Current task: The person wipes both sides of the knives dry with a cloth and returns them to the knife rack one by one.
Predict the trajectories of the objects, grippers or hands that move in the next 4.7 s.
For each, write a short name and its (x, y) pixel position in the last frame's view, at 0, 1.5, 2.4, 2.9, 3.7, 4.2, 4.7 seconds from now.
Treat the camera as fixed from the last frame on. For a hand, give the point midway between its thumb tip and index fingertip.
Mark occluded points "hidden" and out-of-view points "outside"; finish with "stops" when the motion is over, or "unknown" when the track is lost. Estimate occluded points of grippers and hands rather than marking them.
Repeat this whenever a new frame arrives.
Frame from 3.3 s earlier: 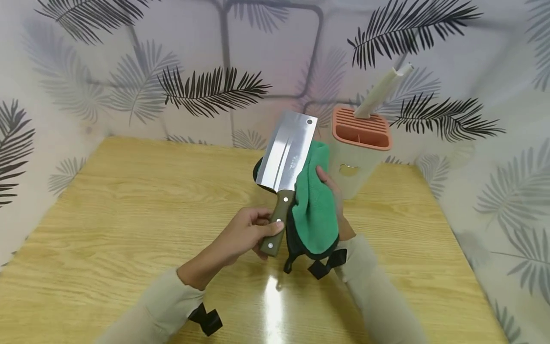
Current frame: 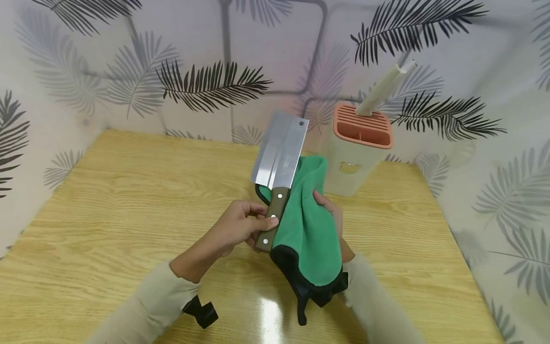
cleaver with olive-brown handle: (280, 175) (269, 173) (285, 183) (297, 176) (295, 192) (296, 201) (294, 205)
green cloth with black trim: (308, 229) (313, 272) stops
left hand: (277, 218) (275, 211) (290, 220) (278, 211) (268, 199) (258, 189) (249, 197)
right hand: (308, 192) (320, 214) (288, 193) (301, 185) (313, 191) (309, 196) (305, 198)

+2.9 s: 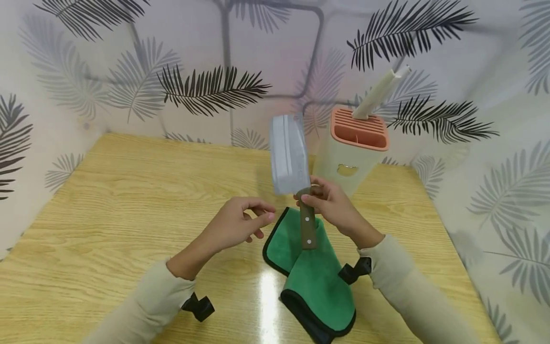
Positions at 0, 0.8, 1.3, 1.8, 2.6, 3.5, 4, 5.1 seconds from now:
cleaver with olive-brown handle: (296, 178) (294, 193) (295, 202) (293, 206) (296, 201) (303, 178) (303, 170) (315, 161)
left hand: (277, 212) (267, 200) (257, 190) (248, 198) (251, 205) (270, 200) (273, 200) (282, 202)
right hand: (300, 187) (311, 192) (307, 197) (304, 200) (377, 158) (349, 142) (331, 130) (329, 114)

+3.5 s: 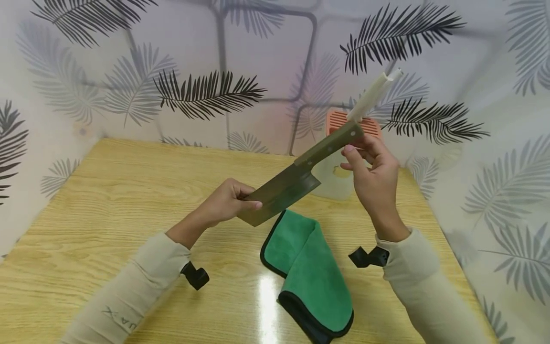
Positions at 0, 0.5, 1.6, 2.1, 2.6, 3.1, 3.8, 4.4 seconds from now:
cleaver with olive-brown handle: (299, 180) (298, 172) (310, 163) (361, 104) (400, 55) (393, 63) (380, 77) hidden
left hand: (266, 202) (270, 202) (278, 204) (273, 201) stops
right hand: (343, 143) (326, 132) (323, 116) (395, 45) outside (419, 3) (400, 30) unknown

